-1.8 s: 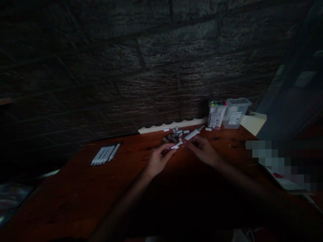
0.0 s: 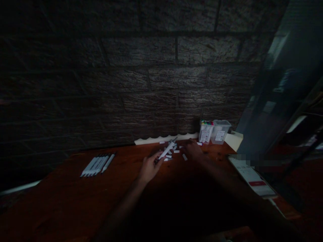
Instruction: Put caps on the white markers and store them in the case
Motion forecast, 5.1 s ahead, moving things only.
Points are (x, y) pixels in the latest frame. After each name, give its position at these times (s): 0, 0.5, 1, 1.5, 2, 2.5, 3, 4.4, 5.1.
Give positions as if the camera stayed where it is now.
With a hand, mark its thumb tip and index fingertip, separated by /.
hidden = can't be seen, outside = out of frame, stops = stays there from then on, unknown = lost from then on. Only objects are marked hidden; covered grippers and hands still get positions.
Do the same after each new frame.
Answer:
white marker with purple end: (167, 151) (170, 156) (172, 160) (182, 169) (179, 161) (174, 164) hidden (198, 154) (199, 153)
white cap with purple end: hidden (189, 147) (183, 157) (195, 167) (191, 159) hidden hidden hidden hidden
left hand: (165, 159)/(166, 153) (166, 161)/(168, 155) (170, 164)/(171, 161) (179, 174)/(179, 174) (176, 169)/(176, 161) (170, 167)/(172, 150) (157, 152)/(159, 146) (163, 156)/(165, 151) (164, 157)/(166, 152)
right hand: (184, 148)/(182, 148) (190, 149)/(187, 145) (185, 151)/(185, 158) (197, 139)/(186, 152) (189, 144)/(184, 153) (179, 169)/(175, 166) unknown

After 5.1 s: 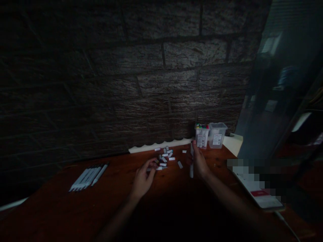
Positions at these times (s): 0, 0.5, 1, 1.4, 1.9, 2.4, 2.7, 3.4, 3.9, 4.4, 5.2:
white marker with purple end: (192, 161) (189, 163) (191, 163) (189, 163) (192, 165) (187, 160) (211, 128) (201, 129) hidden hidden hidden
right hand: (191, 143)/(188, 151) (193, 143)/(189, 154) (194, 143)/(191, 153) (184, 148)/(185, 152) (191, 147)/(191, 155) (194, 141)/(191, 151) (213, 132)/(213, 128) (204, 123)/(203, 121) (199, 124)/(200, 122) unknown

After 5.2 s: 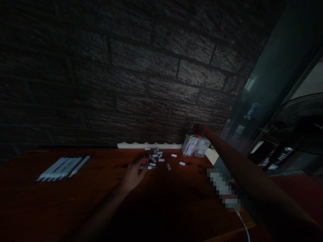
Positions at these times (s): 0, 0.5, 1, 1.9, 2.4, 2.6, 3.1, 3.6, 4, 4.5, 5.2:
white marker cap: (182, 163) (182, 170) (179, 169) (172, 167) (172, 167) (171, 167) (170, 167) (168, 168) (170, 168) stops
left hand: (147, 165)/(150, 161) (148, 165)/(150, 162) (146, 164)/(148, 161) (149, 167)/(150, 165) (148, 170)/(151, 167) (147, 169)/(149, 166) (147, 170)/(149, 167) (150, 172)/(152, 169) (149, 171)/(151, 167) (148, 170)/(151, 166) (151, 171)/(157, 165)

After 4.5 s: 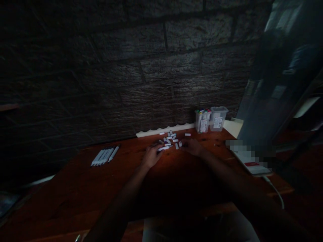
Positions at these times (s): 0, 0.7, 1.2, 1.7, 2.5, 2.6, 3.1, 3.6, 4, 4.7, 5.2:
white marker with pink tip: (164, 149) (166, 149) (168, 146) (166, 150) (167, 148) (168, 149) (164, 149) (161, 149) (155, 145) (154, 146) (162, 146)
white marker cap: (180, 144) (179, 145) (183, 142) (183, 137) (185, 141) (185, 142) (184, 141) (189, 137) (186, 141) (183, 142) (184, 142)
left hand: (164, 151)/(166, 147) (166, 151)/(170, 145) (170, 148)/(170, 143) (166, 146)/(167, 143) (166, 142)/(168, 139) (166, 143)/(169, 140) (165, 144)/(166, 142) (163, 142)/(164, 143) (156, 139)/(157, 141) (155, 140)/(156, 141) (162, 141)/(165, 140)
right hand: (181, 149)/(179, 148) (182, 149)/(179, 149) (181, 148)/(180, 150) (179, 144)/(179, 140) (182, 145)/(180, 145) (182, 146)/(180, 145) (181, 146)/(179, 143) (183, 141)/(183, 142) (184, 144)/(182, 145) (181, 148)/(180, 148) (183, 147)/(179, 147)

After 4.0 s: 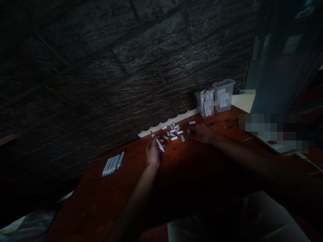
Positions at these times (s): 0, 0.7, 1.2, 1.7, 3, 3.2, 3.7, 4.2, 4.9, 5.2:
white marker with pink tip: (158, 142) (157, 143) (165, 142) (162, 143) (162, 144) (162, 144) (162, 144) (169, 148) (172, 154) (171, 155)
white marker cap: (189, 132) (186, 135) (187, 135) (185, 133) (185, 141) stops
white cap with pink end: (192, 122) (192, 122) (192, 122) (192, 122) (192, 122) (192, 122) (192, 122) (190, 127) (181, 128) (176, 129)
left hand: (157, 136)/(159, 137) (156, 136)/(158, 137) (163, 137)/(167, 135) (159, 137)/(160, 138) (160, 137)/(161, 139) (160, 136)/(161, 139) (160, 137)/(161, 140) (171, 140)/(171, 141) (176, 144)/(176, 145) (177, 145)/(177, 146)
right hand: (189, 134)/(188, 134) (187, 138)/(186, 139) (188, 137)/(184, 137) (188, 136)/(185, 135) (184, 143)/(182, 140) (183, 149)/(179, 145) (183, 140)/(181, 141) (190, 127)/(189, 128) (180, 132)/(177, 133) (180, 130)/(178, 131)

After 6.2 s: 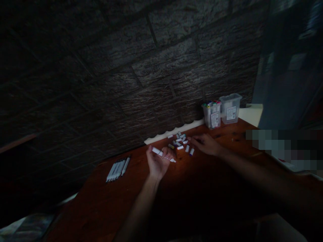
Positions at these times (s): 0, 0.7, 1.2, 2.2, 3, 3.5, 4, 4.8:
white marker with pink tip: (164, 155) (158, 152) (148, 150) (168, 146) (184, 142) (201, 139) (197, 140) (197, 140)
white cap with pink end: (156, 151) (147, 145) (136, 145) (154, 145) hidden hidden hidden hidden
white cap with pink end: (170, 136) (169, 136) (168, 135) (182, 147) (193, 129) (203, 125) (193, 126) (192, 125)
left hand: (147, 144)/(161, 158) (153, 145)/(155, 144) (142, 144)/(148, 142) (160, 143)/(161, 144) (177, 153)/(182, 162) (168, 148)/(175, 154) stops

